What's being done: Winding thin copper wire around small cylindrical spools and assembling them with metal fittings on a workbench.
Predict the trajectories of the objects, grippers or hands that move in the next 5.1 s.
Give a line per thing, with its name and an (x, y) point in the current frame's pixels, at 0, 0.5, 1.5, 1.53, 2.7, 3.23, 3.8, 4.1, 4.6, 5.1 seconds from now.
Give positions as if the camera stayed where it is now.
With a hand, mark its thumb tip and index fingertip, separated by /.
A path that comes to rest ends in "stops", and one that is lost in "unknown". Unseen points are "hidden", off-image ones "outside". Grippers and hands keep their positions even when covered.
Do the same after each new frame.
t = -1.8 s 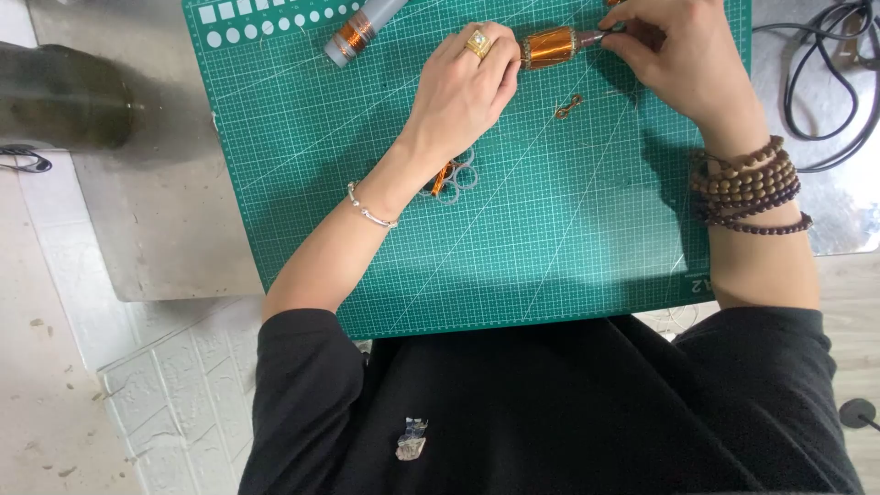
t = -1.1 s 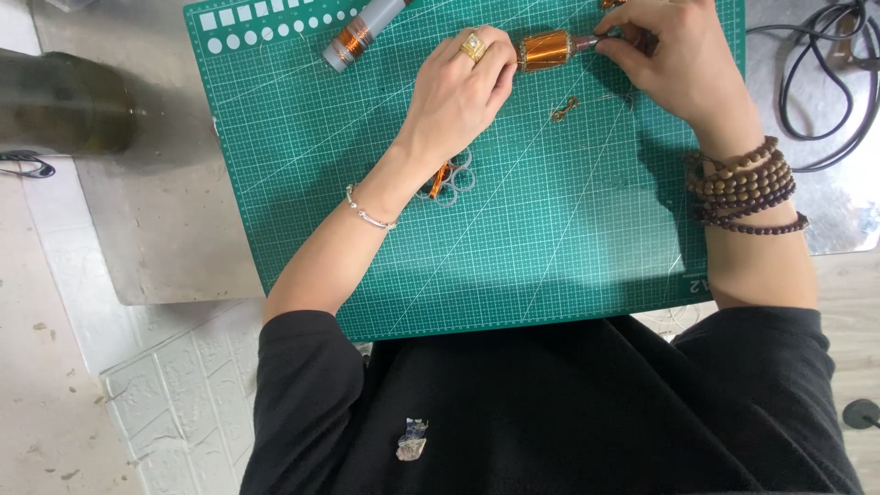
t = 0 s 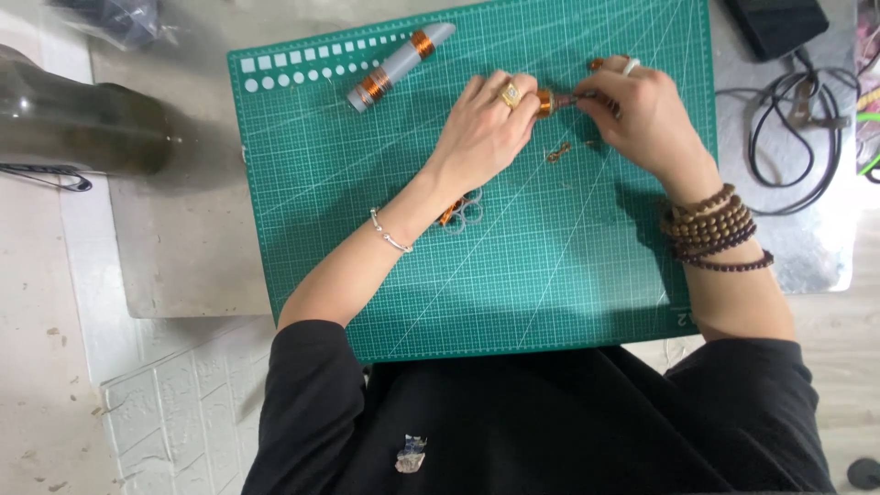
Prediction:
copper-wound spool with metal tip: (540, 102) (523, 110) (517, 121) (517, 121) (508, 127) stops
left hand: (528, 112)/(525, 108) (518, 118)/(506, 120) (517, 126)/(499, 130) (515, 125)/(498, 130) (511, 134)/(502, 134) (516, 122)/(503, 126) (519, 126)/(504, 136) (509, 124)/(510, 136) (507, 156)/(501, 147) (503, 148)/(495, 143)
right hand: (582, 99)/(578, 93) (552, 114)/(554, 100) (543, 116)/(543, 104) (542, 116)/(543, 104) (524, 131)/(522, 129) (535, 117)/(525, 113) (526, 124)/(522, 111) (525, 129)/(518, 120) (520, 140)/(520, 141) (585, 110)/(590, 134)

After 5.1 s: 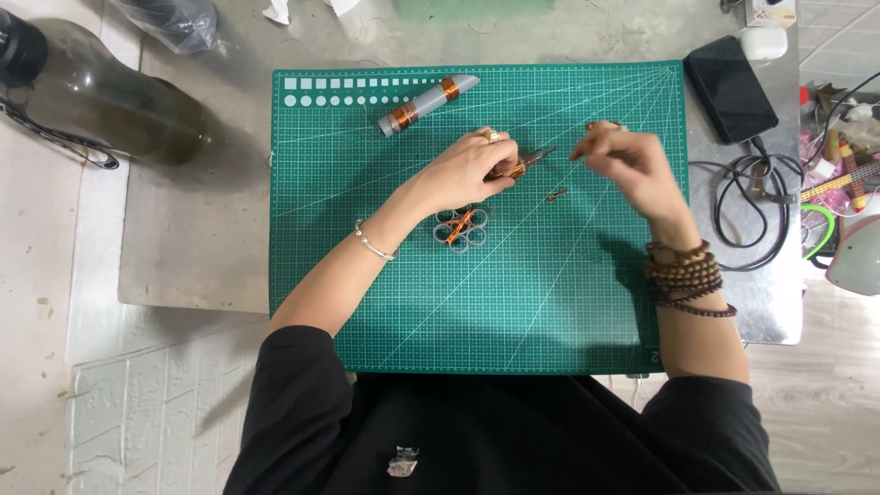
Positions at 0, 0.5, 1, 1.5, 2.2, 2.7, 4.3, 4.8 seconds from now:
left hand: (511, 183)/(504, 178) (496, 188)/(498, 174) (472, 169)/(481, 152) (486, 169)/(480, 175) (452, 144)/(441, 148) (485, 155)/(480, 114) (515, 143)/(506, 158) (505, 144)/(488, 167)
right hand: (586, 158)/(589, 178) (629, 136)/(641, 153) (646, 146)/(633, 140) (618, 129)/(605, 134) (662, 109)/(645, 118) (661, 117)/(646, 130) unknown

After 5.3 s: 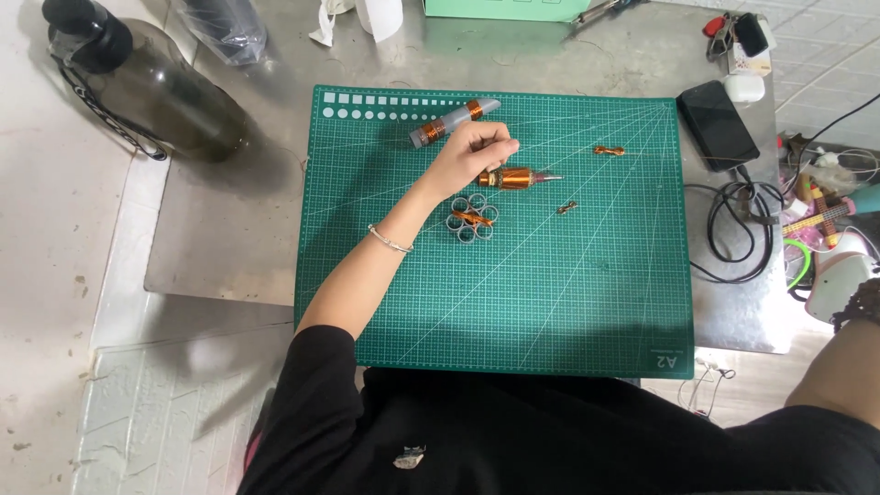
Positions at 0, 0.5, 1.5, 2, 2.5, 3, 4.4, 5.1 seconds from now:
left hand: (517, 145)/(500, 167) (452, 88)/(449, 105) (375, 160)/(385, 132) (501, 169)/(496, 161) (494, 170)/(491, 168) stops

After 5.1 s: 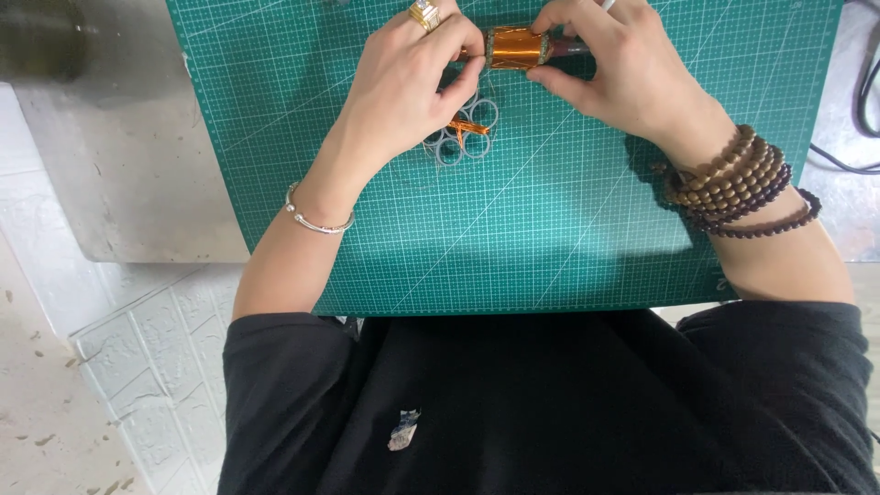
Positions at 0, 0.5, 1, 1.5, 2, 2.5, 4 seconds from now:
copper-wound spool with metal tip: (516, 48) (524, 46) (530, 41) (521, 44) (511, 56) (513, 45) (497, 29)
left hand: (477, 51)/(471, 58) (516, 57)/(504, 55) (510, 62)/(504, 51) (505, 64)/(494, 55) (511, 65)/(497, 57) (503, 49)/(480, 62) (419, 26)/(420, 21)
right hand: (529, 69)/(545, 34) (527, 69)/(541, 27) (532, 63)/(533, 22) (527, 61)/(529, 26) (532, 48)/(537, 53) (602, 46)/(619, 66) outside

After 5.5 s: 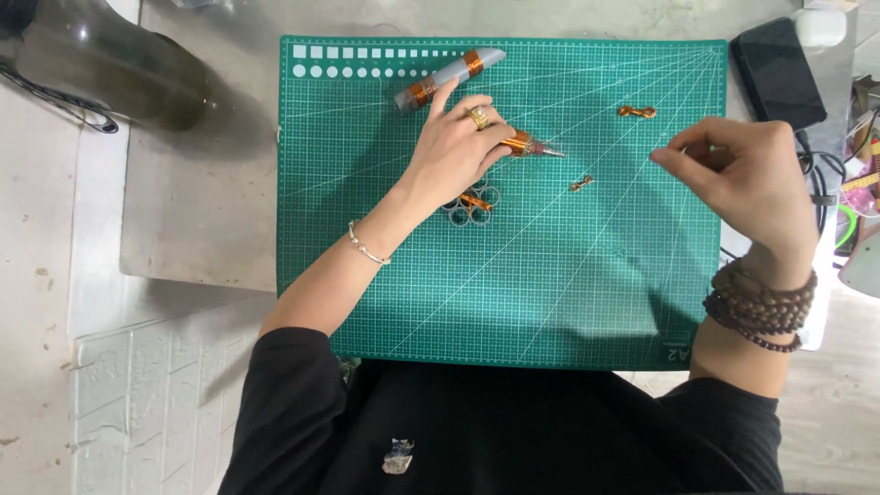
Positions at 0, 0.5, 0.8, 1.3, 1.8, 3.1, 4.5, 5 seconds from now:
copper-wound spool with metal tip: (517, 142) (516, 144) (517, 142) (519, 142) (515, 147) (519, 137) (552, 132) (551, 131)
thin wire strand: hidden hidden hidden hidden hidden (389, 158) hidden (523, 183)
left hand: (510, 148)/(512, 138) (507, 149)/(510, 142) (508, 150)/(509, 139) (510, 148)/(507, 141) (509, 142)/(506, 148) (88, 249)/(142, 251) (534, 138)/(529, 135) (527, 140)/(525, 136)
right hand: (656, 156)/(670, 161) (718, 204)/(746, 211) (801, 253)/(803, 243) unknown

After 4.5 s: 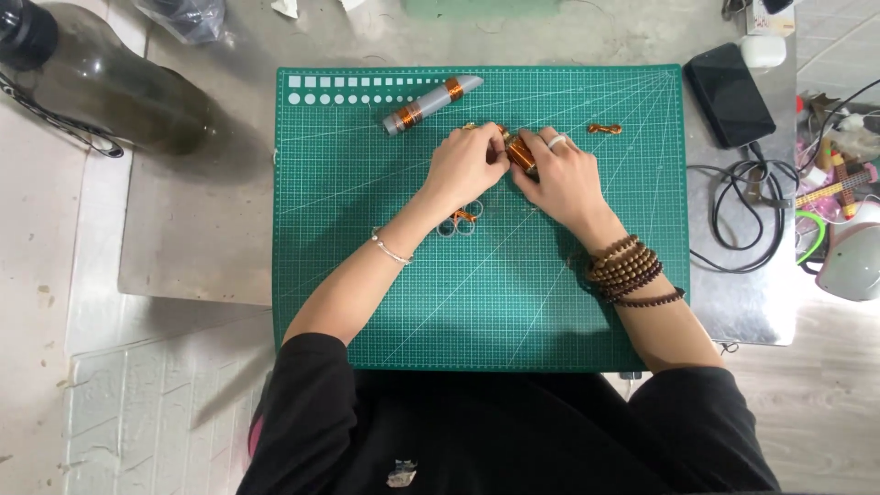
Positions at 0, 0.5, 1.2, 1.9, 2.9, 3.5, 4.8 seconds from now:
copper-wound spool with metal tip: (523, 154) (521, 153) (520, 146) (537, 131) (590, 108) (630, 97) (656, 96)
thin wire strand: hidden (501, 201) (502, 190) (503, 136) hidden hidden hidden
left hand: (506, 159)/(501, 157) (500, 161)/(498, 158) (495, 155)/(492, 152) (477, 137)/(470, 135) (414, 101)/(409, 105) (367, 86)/(362, 90) (351, 74)/(356, 77)
right hand: (511, 167)/(523, 137) (513, 167)/(523, 136) (510, 159)/(524, 136) (526, 139)/(546, 118) (578, 111)/(602, 97) (618, 97)/(640, 87) (643, 96)/(660, 103)

